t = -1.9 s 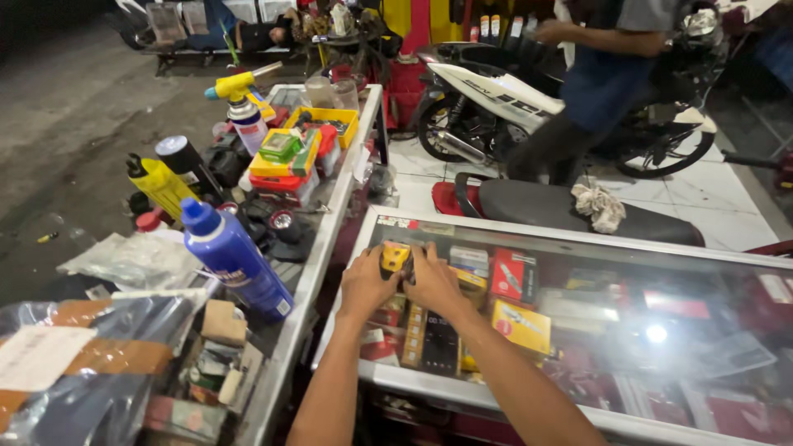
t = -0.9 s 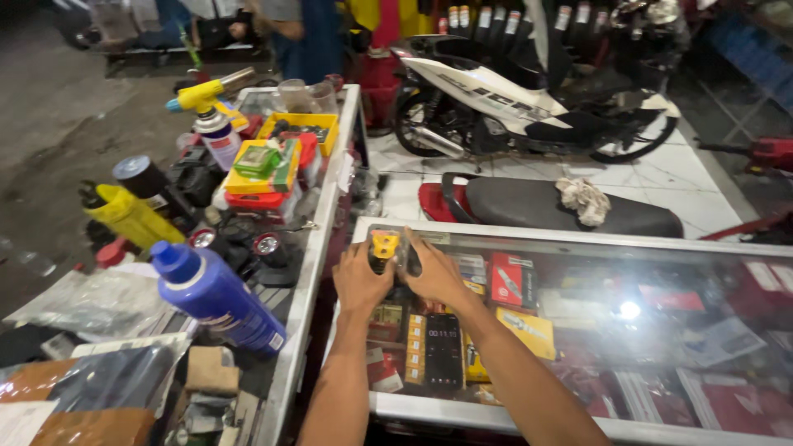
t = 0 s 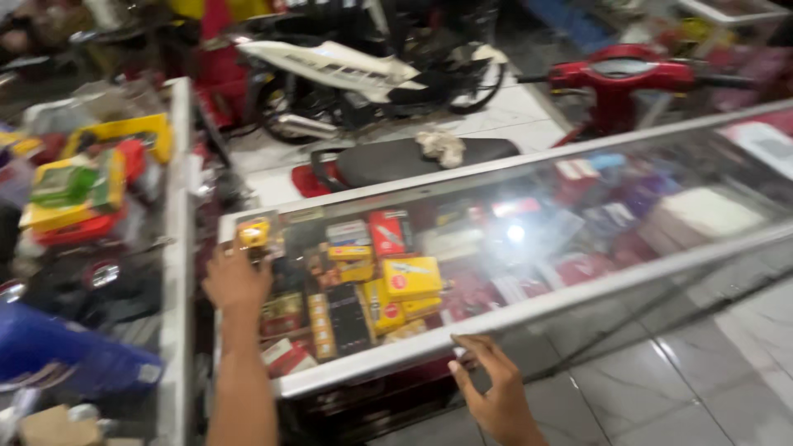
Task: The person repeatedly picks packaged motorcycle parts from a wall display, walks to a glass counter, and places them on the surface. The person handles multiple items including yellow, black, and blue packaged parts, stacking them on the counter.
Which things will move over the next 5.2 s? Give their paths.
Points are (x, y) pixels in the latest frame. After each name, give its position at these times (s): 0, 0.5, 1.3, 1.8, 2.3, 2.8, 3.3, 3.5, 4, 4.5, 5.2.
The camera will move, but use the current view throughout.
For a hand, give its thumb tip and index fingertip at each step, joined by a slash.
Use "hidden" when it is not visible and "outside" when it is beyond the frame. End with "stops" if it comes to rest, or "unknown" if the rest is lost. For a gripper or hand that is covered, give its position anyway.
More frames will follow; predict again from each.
yellow part in clear packet: hidden hidden hidden hidden hidden hidden hidden hidden hidden outside (586, 371)
left hand: (268, 261)/(237, 229) outside unknown
right hand: (454, 365)/(456, 337) outside unknown

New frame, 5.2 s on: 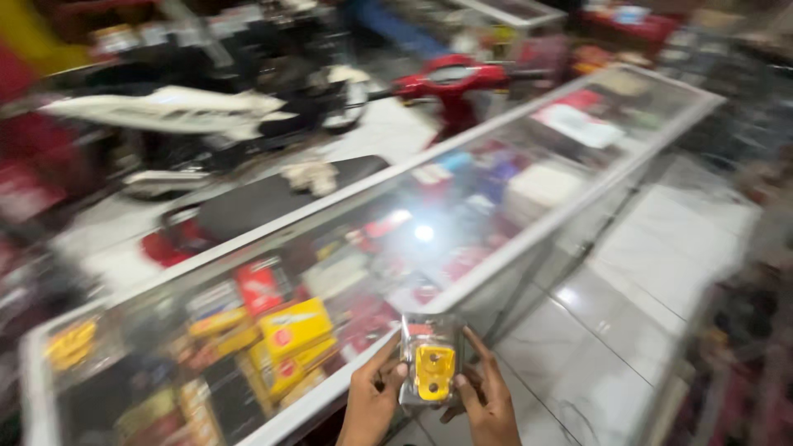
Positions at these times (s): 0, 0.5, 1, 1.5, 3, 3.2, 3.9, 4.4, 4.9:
yellow part in clear packet: (430, 364) (300, 356) (166, 387) (37, 351) (53, 354) (53, 354) hidden hidden hidden
left hand: (406, 368)/(399, 336) (280, 394)/(268, 343) (199, 405)/(143, 388) (71, 351)/(16, 353) (226, 331)/(216, 314) (312, 352)/(311, 332) outside outside unknown
right hand: (458, 379)/(468, 328) (329, 386)/(312, 327) (206, 404)/(168, 359) (80, 364)/(59, 323) (288, 386)/(285, 366) (367, 394)/(365, 377) outside outside unknown

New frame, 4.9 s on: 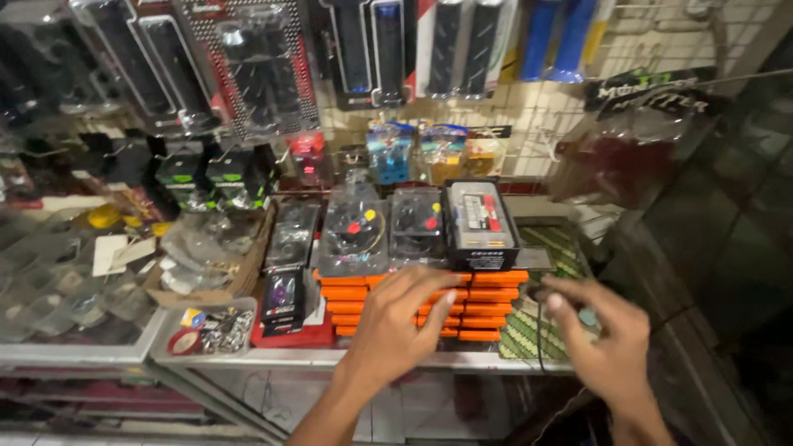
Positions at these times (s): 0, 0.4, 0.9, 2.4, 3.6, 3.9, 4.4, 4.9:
gold part on red-checkered card with black header: (483, 152) (483, 152) (501, 146) (579, 156) outside outside hidden hidden
left hand: (450, 298)/(452, 282) (510, 164)/(509, 151) (517, 147)/(511, 142) (531, 143)/(521, 117) outside outside unknown
right hand: (552, 299)/(551, 279) (517, 203)/(518, 188) (480, 170)/(505, 142) (580, 171)/(610, 126) outside outside unknown

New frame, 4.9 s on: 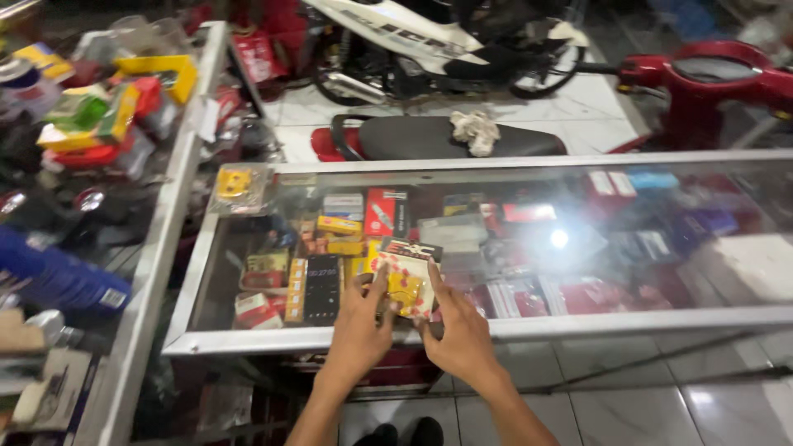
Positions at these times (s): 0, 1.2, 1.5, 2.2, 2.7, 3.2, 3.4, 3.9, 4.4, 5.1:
gold part on red-checkered card with black header: (405, 280) (383, 257) (364, 223) (309, 201) (301, 197) (300, 195) (299, 194) (305, 191) (305, 191) hidden
left hand: (392, 305)/(382, 262) (260, 200)/(249, 184) (263, 192)/(247, 167) (249, 182)/(216, 159) (248, 183)/(218, 160) (248, 184)/(218, 162) (249, 184)/(219, 161) (304, 202)/(292, 179) (380, 272)/(388, 255) outside
right hand: (418, 323)/(433, 258) (378, 274)/(392, 225) (357, 241)/(370, 192) (307, 214)/(297, 176) (296, 214)/(292, 176) (293, 212)/(294, 173) (296, 211)/(295, 171) (334, 261)/(342, 232) (458, 415)/(473, 394) outside

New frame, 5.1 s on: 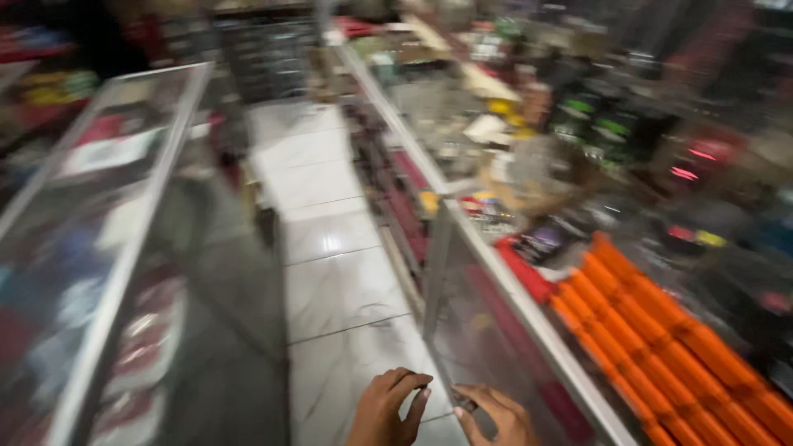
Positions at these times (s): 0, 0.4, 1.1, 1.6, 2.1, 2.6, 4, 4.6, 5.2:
gold part in packet with blue header: hidden outside outside outside outside outside (718, 319) (371, 336) outside
left hand: (425, 394)/(426, 383) (579, 360)/(590, 352) outside outside outside outside (722, 335)/(714, 318) (364, 360)/(368, 337) outside
right hand: (459, 412)/(455, 385) (606, 413)/(612, 391) outside outside outside outside (737, 350)/(787, 312) (390, 357)/(404, 317) outside/(101, 432)

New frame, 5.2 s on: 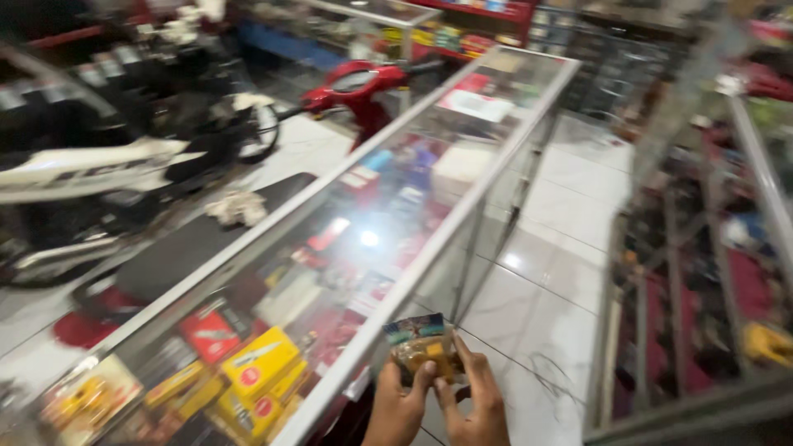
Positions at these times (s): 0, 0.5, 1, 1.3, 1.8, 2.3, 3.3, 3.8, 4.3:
gold part in packet with blue header: (423, 349) (297, 345) (219, 366) (166, 369) (124, 347) (126, 348) (141, 347) hidden hidden
left hand: (430, 365)/(422, 350) (309, 349)/(283, 358) (229, 375)/(200, 382) (145, 386)/(122, 383) (107, 416)/(81, 387) (111, 414)/(82, 387) (259, 373)/(258, 347) (395, 369)/(405, 348) outside
right hand: (441, 382)/(456, 335) (324, 373)/(292, 327) (259, 374)/(201, 359) (199, 374)/(157, 358) (143, 362)/(104, 349) (145, 365)/(98, 348) (356, 390)/(345, 380) outside/(548, 437) outside

